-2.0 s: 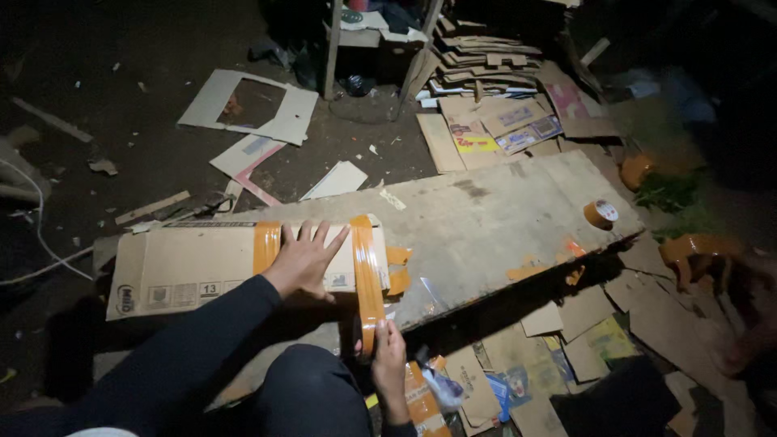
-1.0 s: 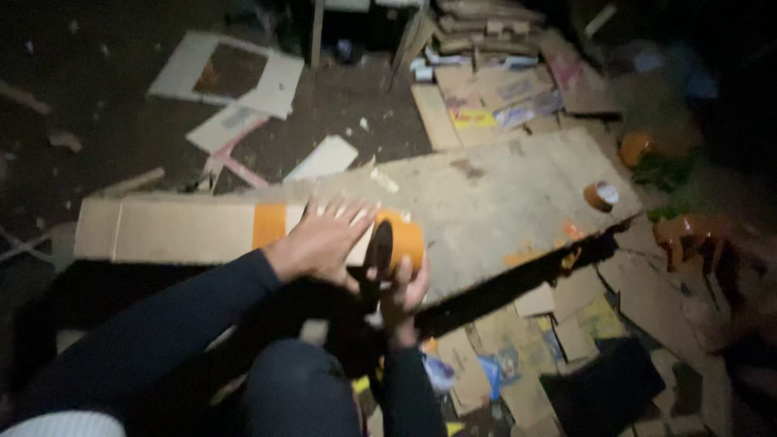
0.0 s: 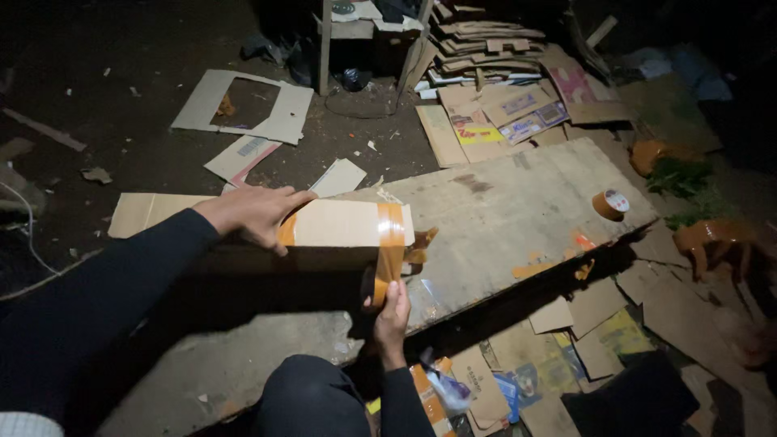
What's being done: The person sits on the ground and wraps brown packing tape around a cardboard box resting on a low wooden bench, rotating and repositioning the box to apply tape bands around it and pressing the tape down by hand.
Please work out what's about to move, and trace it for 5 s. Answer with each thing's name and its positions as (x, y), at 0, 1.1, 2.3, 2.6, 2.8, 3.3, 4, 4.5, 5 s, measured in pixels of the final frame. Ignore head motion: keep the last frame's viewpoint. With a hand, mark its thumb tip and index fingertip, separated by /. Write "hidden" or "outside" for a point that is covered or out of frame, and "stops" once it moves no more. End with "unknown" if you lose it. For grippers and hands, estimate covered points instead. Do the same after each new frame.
long Milo cardboard box: (261, 231) (251, 246) (260, 240) (277, 258) (287, 255) (295, 228) (313, 192) (310, 197) (314, 200)
brown packing tape roll: (376, 291) (383, 218) (367, 332) (369, 387) (394, 369) (412, 308) (400, 285) (403, 293) (402, 293)
left hand: (279, 260)/(312, 193) (349, 296)/(352, 207) (331, 301)/(354, 223) (326, 333)/(394, 286) (349, 318)/(403, 269) (377, 255)/(414, 225) (399, 241)/(424, 187) (401, 261)/(447, 259) (401, 264)/(442, 242)
right hand: (395, 284)/(381, 283) (384, 194)/(372, 203) (383, 315)/(368, 321) (383, 365)/(369, 366) (405, 359)/(390, 359) (418, 299)/(411, 296) (421, 270)/(402, 273) (409, 286)/(402, 283) (405, 289)/(399, 291)

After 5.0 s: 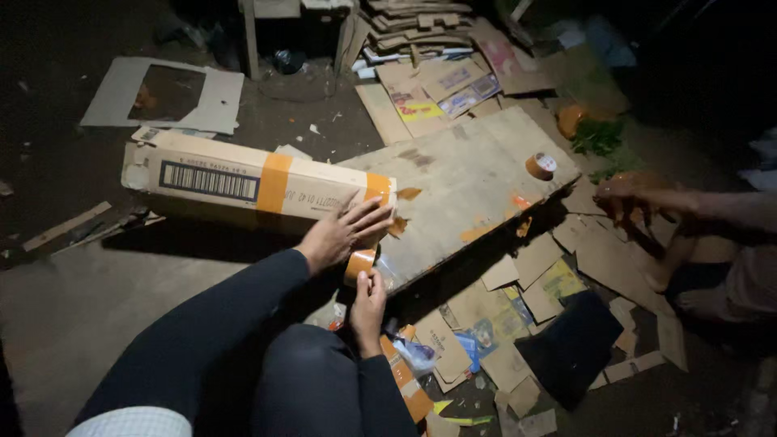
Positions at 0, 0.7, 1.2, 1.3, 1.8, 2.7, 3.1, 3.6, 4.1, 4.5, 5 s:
long Milo cardboard box: (257, 188) (259, 186) (259, 186) (259, 186) (263, 189) (272, 236) (297, 269) (285, 269) (257, 274) stops
brown packing tape roll: (359, 269) (360, 269) (364, 272) (363, 275) (362, 273) (51, 323) (30, 320) (74, 345) (132, 333) (65, 357) (34, 314)
small metal cutter blade: (388, 266) (387, 268) (397, 245) (381, 246) hidden hidden hidden hidden hidden hidden hidden
left hand: (355, 242)/(392, 215) (369, 287)/(369, 249) (377, 277)/(358, 240) (378, 275)/(356, 239) (383, 274)/(381, 249) (27, 308)/(48, 282) outside/(9, 285) (41, 328)/(68, 303) (120, 313)/(125, 281) (8, 317)/(54, 308) (1, 288)/outside
right hand: (362, 265)/(356, 268) (389, 262)/(396, 255) (402, 253)/(395, 238) (392, 252)/(383, 240) (372, 236)/(385, 199) (335, 246)/(311, 216) (353, 274)/(330, 244) (182, 286)/(186, 254) (194, 346)/(191, 328) (189, 367)/(182, 351) (201, 335)/(185, 324)

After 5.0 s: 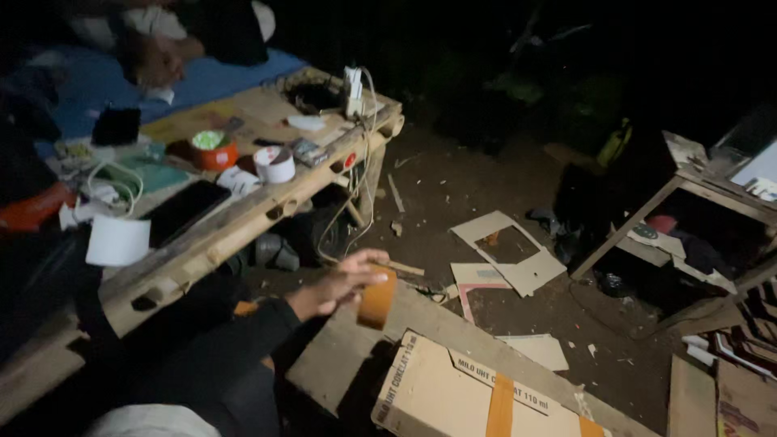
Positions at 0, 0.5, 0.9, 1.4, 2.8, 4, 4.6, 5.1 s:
long Milo cardboard box: (486, 398) (487, 396) (490, 419) (473, 423) (493, 423) (485, 422) (487, 425) outside
brown packing tape roll: (375, 297) (324, 289) (370, 293) (302, 107) (439, 373) outside outside outside
left hand: (384, 278)/(390, 260) (326, 262)/(326, 241) (370, 265)/(375, 253) (280, 76)/(279, 59) (448, 319)/(454, 333) (488, 409)/(453, 334) outside/(463, 418) outside/(462, 434)
right hand: (403, 391)/(401, 374) (400, 328)/(406, 317) (412, 360)/(424, 326) (381, 333)/(408, 308) (452, 366)/(447, 360) outside outside outside

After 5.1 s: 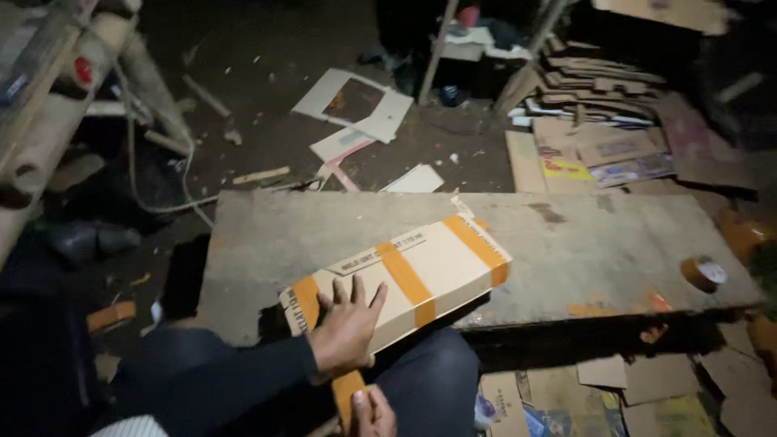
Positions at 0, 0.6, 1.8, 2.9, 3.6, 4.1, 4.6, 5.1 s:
long Milo cardboard box: (396, 279) (383, 252) (390, 271) (369, 251) stops
brown packing tape roll: (353, 407) (342, 354) (320, 355) (322, 345) (319, 377) (315, 366) (308, 369) (314, 365)
left hand: (364, 363)/(381, 283) (348, 292)/(377, 262) (357, 285)/(383, 225) (306, 313)/(299, 234) (290, 311)/(316, 283) (274, 341)/(319, 327) (312, 356)/(296, 332) (330, 352)/(319, 333)
right hand: (358, 386)/(347, 391) (354, 337)/(342, 346) (320, 343)/(316, 350) (328, 326)/(317, 337) (318, 367)/(315, 378) (309, 379)/(314, 366) (329, 367)/(322, 363) (493, 268)/(498, 259)

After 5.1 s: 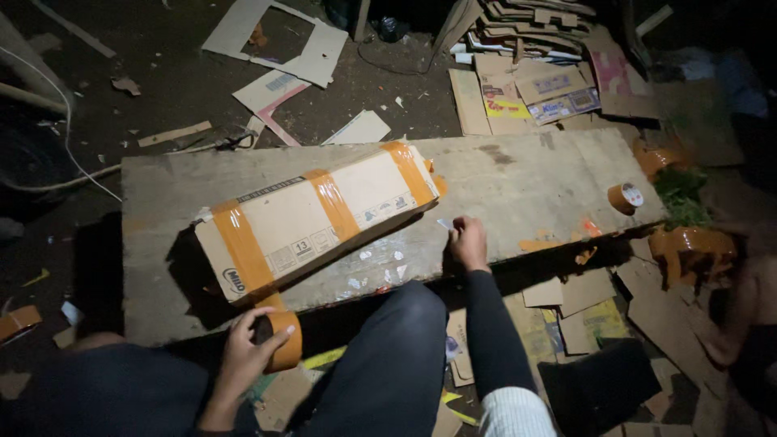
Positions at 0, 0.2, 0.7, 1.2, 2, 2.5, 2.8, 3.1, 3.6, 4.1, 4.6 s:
long Milo cardboard box: (322, 218) (322, 218) (322, 218) (322, 218) (322, 211) (317, 236) (324, 241) (331, 219) (324, 229) stops
brown packing tape roll: (278, 341) (289, 341) (294, 341) (294, 377) (208, 273) (152, 204) stops
small metal cutter blade: (446, 227) (450, 227) (412, 243) (370, 261) hidden hidden hidden hidden hidden hidden hidden
left hand: (294, 326)/(278, 307) (303, 326)/(285, 309) (307, 322)/(284, 308) (310, 385)/(304, 336) (213, 173)/(184, 131) (274, 227)/(241, 241) (271, 264)/(275, 241) (252, 296)/(250, 279) (285, 350)/(272, 345) (286, 358)/(279, 338) (285, 357)/(279, 338)
right hand: (451, 217)/(456, 208) (444, 225)/(455, 222) (306, 301)/(294, 289) (360, 269)/(365, 254) (244, 242)/(281, 267) (279, 283)/(289, 282) (295, 315)/(318, 293) (332, 348)/(341, 338) (268, 420)/(276, 422) (295, 400)/(302, 395) (327, 381)/(333, 385)

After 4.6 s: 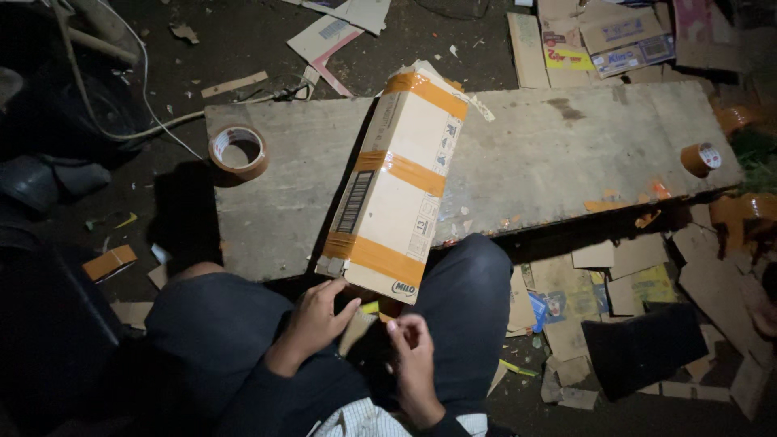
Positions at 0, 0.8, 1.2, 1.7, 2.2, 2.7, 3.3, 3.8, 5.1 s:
left hand: (359, 300)/(352, 284) (353, 287)/(350, 292) (346, 291)/(346, 289) (310, 303)/(312, 292) (333, 298)/(328, 298) (314, 324)/(324, 317) (337, 300)/(333, 297) (331, 291)/(328, 293) (340, 284)/(370, 257)
right hand: (394, 325)/(398, 329) (358, 347)/(358, 346) (359, 316)/(362, 308) (365, 310)/(364, 310) (365, 310)/(361, 310) (364, 307)/(360, 308) (365, 317)/(371, 305) (371, 310)/(368, 307) (353, 318)/(343, 323)

